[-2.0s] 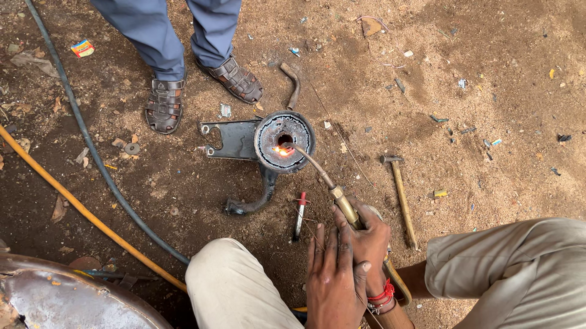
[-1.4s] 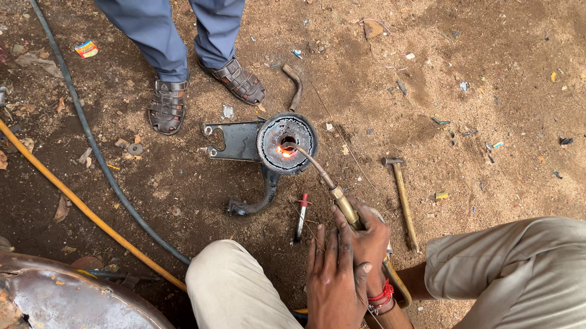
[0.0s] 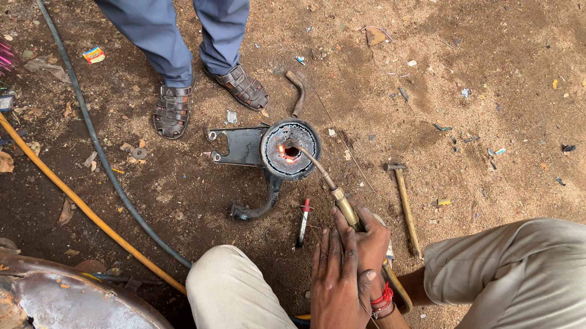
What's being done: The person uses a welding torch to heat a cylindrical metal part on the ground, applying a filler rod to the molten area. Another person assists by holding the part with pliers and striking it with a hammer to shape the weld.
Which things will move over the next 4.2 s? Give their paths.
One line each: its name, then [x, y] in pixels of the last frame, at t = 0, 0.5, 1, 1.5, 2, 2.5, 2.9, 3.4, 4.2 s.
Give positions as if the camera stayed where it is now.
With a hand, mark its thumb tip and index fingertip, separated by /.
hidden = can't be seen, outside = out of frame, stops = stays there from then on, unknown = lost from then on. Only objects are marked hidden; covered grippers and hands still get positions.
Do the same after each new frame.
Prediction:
brass gas welding torch: [342, 202] [343, 201] [343, 200] [343, 199] [394, 206] [414, 202] [419, 172] [380, 164] [357, 173]
thin copper filler rod: [343, 276] [343, 276] [343, 276] [343, 277] [289, 263] [253, 271] [192, 307] outside outside
left hand: [376, 270]/[345, 229] [375, 270]/[348, 230] [375, 270]/[349, 231] [373, 271]/[353, 233] [320, 300]/[324, 258] [264, 257]/[261, 238] [168, 292]/[156, 273] outside/[153, 321] outside
right hand: [338, 213]/[346, 201] [338, 211]/[346, 199] [339, 210]/[347, 199] [338, 210]/[345, 199] [381, 216]/[389, 203] [401, 216]/[405, 210] [408, 187]/[406, 179] [380, 177]/[377, 163] [358, 191]/[355, 175]

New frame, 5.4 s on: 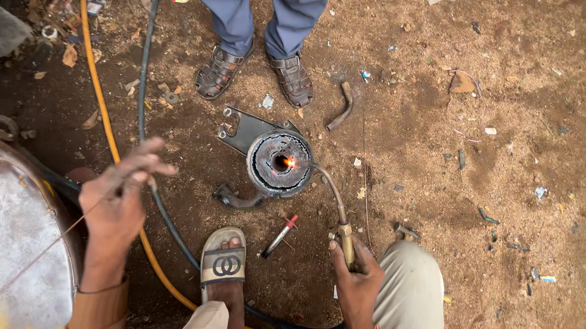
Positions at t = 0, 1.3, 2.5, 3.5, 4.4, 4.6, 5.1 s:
thin copper filler rod: [78, 222] [187, 269] [174, 268] [188, 254] [192, 253] [191, 253] [195, 258]
left hand: [144, 177]/[158, 161] [224, 235]/[229, 234] [222, 229]/[202, 243] [216, 233]/[195, 247] [220, 226]/[203, 247] [221, 225]/[205, 248] [225, 228]/[204, 253]

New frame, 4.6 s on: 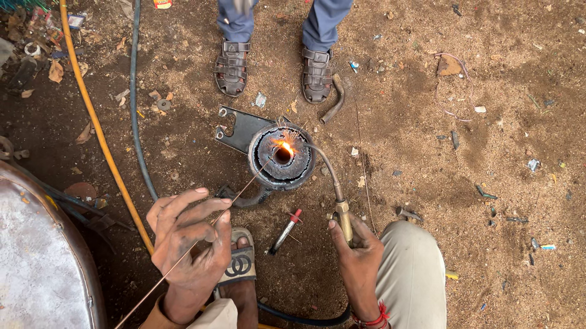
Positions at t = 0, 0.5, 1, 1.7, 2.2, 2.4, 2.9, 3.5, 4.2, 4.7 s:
brass gas welding torch: [343, 215] [353, 221] [372, 227] [348, 217] [347, 216] [348, 216] [346, 216] [348, 217] [364, 223] [391, 225]
thin copper filler rod: [200, 238] [204, 242] [218, 237] [213, 237] [211, 238] [210, 239] [205, 243] stops
left hand: [226, 209]/[213, 231] [231, 211]/[213, 236] [241, 217]/[225, 235] [240, 214]/[225, 233] [239, 214]/[224, 232] [238, 214]/[224, 231] [239, 214]/[225, 231] [239, 214]/[224, 231] [238, 215]/[224, 232] [242, 215]/[224, 238]
right hand: [333, 227]/[341, 212] [340, 232]/[346, 220] [356, 234]/[365, 222] [337, 228]/[349, 216] [336, 227]/[346, 214] [337, 228]/[347, 215] [335, 227]/[345, 213] [337, 229]/[345, 216] [350, 232]/[353, 221] [372, 234]/[374, 225]

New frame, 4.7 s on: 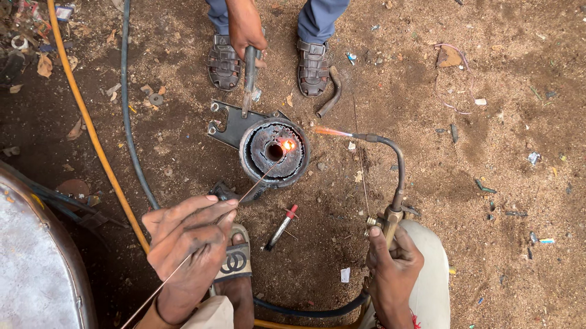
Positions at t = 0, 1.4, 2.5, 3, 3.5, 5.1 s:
brass gas welding torch: [393, 221] [393, 219] [400, 219] [399, 217] [418, 222] [409, 216]
thin copper filler rod: [200, 245] [215, 269] [227, 142] [86, 144] hidden hidden
left hand: [236, 214]/[218, 238] [258, 195]/[257, 204] [287, 165]/[290, 160] [179, 159]/[162, 167] [115, 209]/[103, 199] [179, 227]/[174, 232]
right hand: [373, 231]/[376, 221] [377, 229]/[376, 225] [384, 229]/[389, 213] [384, 227]/[388, 211] [402, 236]/[400, 233] [392, 213]/[391, 207]

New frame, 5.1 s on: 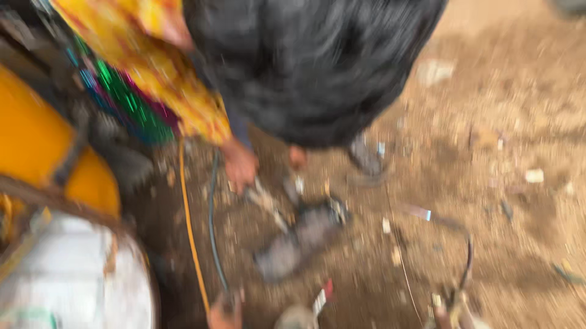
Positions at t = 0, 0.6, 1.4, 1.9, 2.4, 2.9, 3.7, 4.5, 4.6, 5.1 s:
brass gas welding torch: [455, 302] [466, 310] [472, 313] [473, 312] [483, 316] [476, 300] [492, 304] [476, 293] stops
thin copper filler rod: hidden [178, 304] [235, 254] [262, 234] [262, 234] [262, 234] hidden hidden hidden hidden
left hand: [238, 284]/[235, 289] [222, 288]/[217, 293] [235, 273]/[227, 266] [200, 283]/[211, 257] outside/[211, 326] outside outside/[225, 327] [240, 326]/[246, 297] [239, 327]/[245, 293] outside/[246, 296]
right hand: [432, 295]/[434, 288] [446, 313]/[446, 310] [453, 317]/[453, 319] [453, 316]/[452, 313] [461, 314]/[463, 318] [460, 303]/[460, 309] [475, 311]/[472, 310] [458, 296]/[453, 293] [462, 298]/[458, 294] [464, 301]/[459, 298]

